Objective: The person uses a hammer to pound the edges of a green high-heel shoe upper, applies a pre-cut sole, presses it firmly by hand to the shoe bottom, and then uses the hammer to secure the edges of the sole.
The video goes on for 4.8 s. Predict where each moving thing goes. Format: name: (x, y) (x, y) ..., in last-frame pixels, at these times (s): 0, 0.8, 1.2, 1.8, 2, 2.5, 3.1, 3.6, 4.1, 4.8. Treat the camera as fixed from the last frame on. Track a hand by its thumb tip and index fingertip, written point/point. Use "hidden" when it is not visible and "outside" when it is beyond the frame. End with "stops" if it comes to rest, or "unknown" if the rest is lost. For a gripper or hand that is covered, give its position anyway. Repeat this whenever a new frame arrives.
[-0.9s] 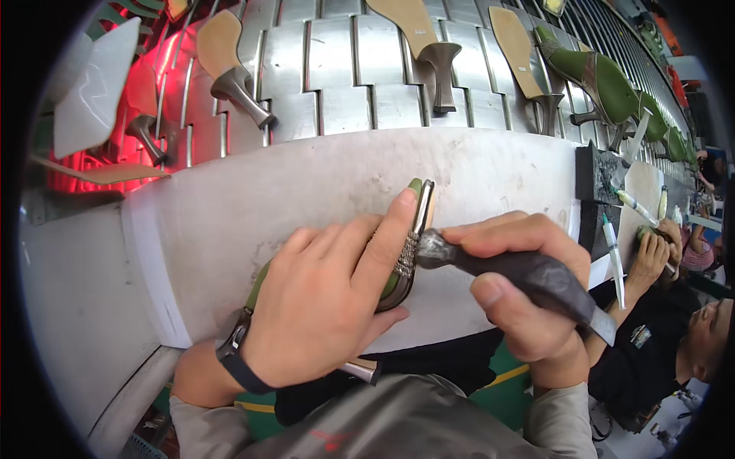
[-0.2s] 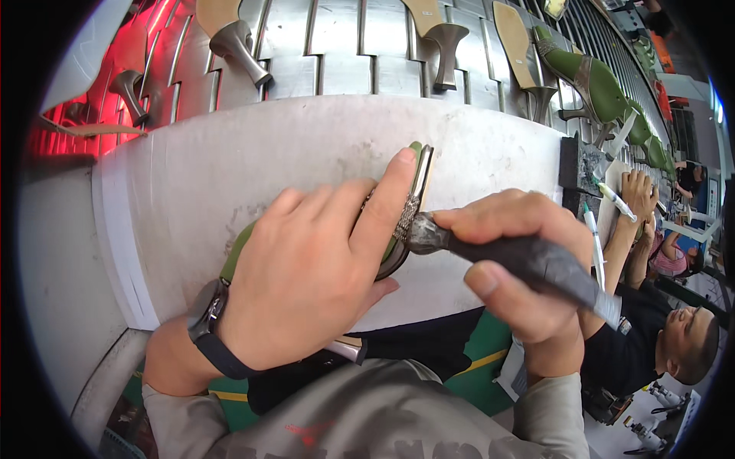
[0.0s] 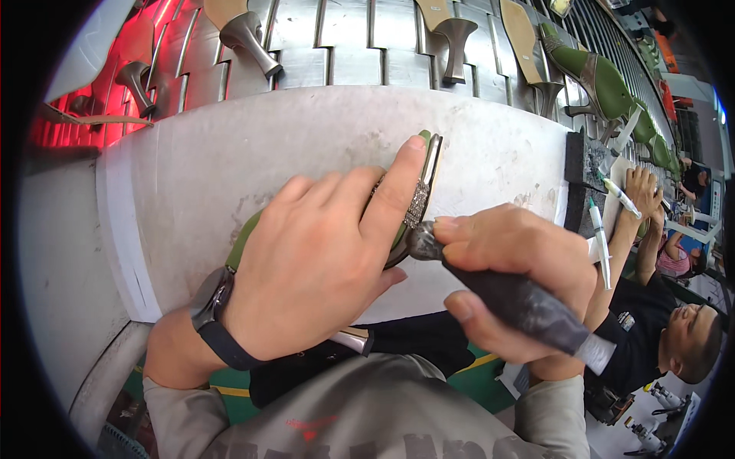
green high-heel shoe on a last: (396, 239) (357, 225) (356, 222) (365, 223) (371, 223) (344, 236) (395, 280) (374, 275) (398, 254) (395, 258)
dark cobbler's hammer: (512, 298) (398, 359) (372, 372) (396, 368) (390, 370) (429, 354) (483, 316) (474, 316) (599, 341) (542, 256)
left hand: (374, 273)/(417, 136) (369, 246)/(365, 173) (365, 243)/(361, 174) (359, 245)/(356, 187) (361, 244)/(356, 187) (349, 259)/(346, 185) (357, 330)/(396, 234) (346, 320)/(376, 209) (404, 272)/(405, 172) (403, 270)/(410, 175)
right hand: (448, 289)/(456, 251) (365, 323)/(379, 305) (329, 354)/(332, 326) (367, 336)/(376, 311) (361, 341)/(365, 313) (382, 338)/(391, 306) (446, 294)/(455, 263) (438, 298)/(449, 266) (622, 394)/(620, 316) (486, 236)/(486, 206)

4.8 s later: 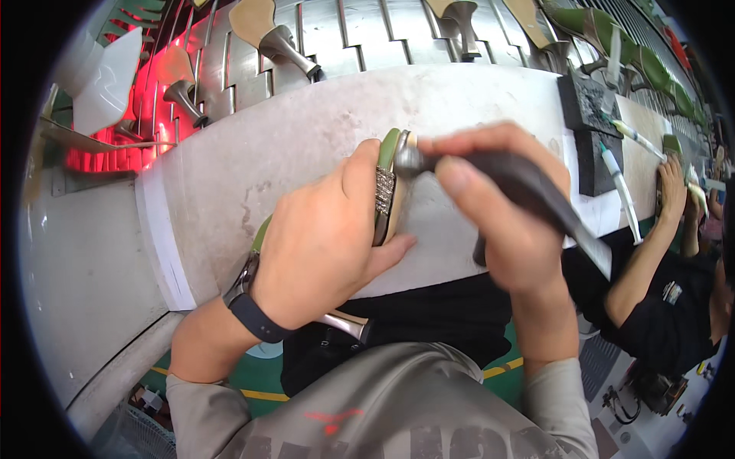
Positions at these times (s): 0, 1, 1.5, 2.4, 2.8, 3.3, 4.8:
green high-heel shoe on a last: (382, 218) (277, 310) (268, 239) (284, 236) (301, 237) (281, 233) (288, 244)
dark cobbler's hammer: (517, 184) outside (447, 360) (421, 328) (412, 304) (412, 365) (347, 172)
left hand: (398, 233)/(378, 139) (399, 330)/(424, 326) (370, 294)/(316, 257) (342, 286)/(326, 270) (356, 296)/(340, 285) (341, 279)/(328, 266) (351, 297)/(336, 289)
right hand: (443, 170)/(441, 144) outside/(495, 451) (399, 345)/(401, 322) (389, 336)/(387, 306) (391, 323)/(374, 294) (384, 345)/(361, 325) (291, 214)/(309, 205)

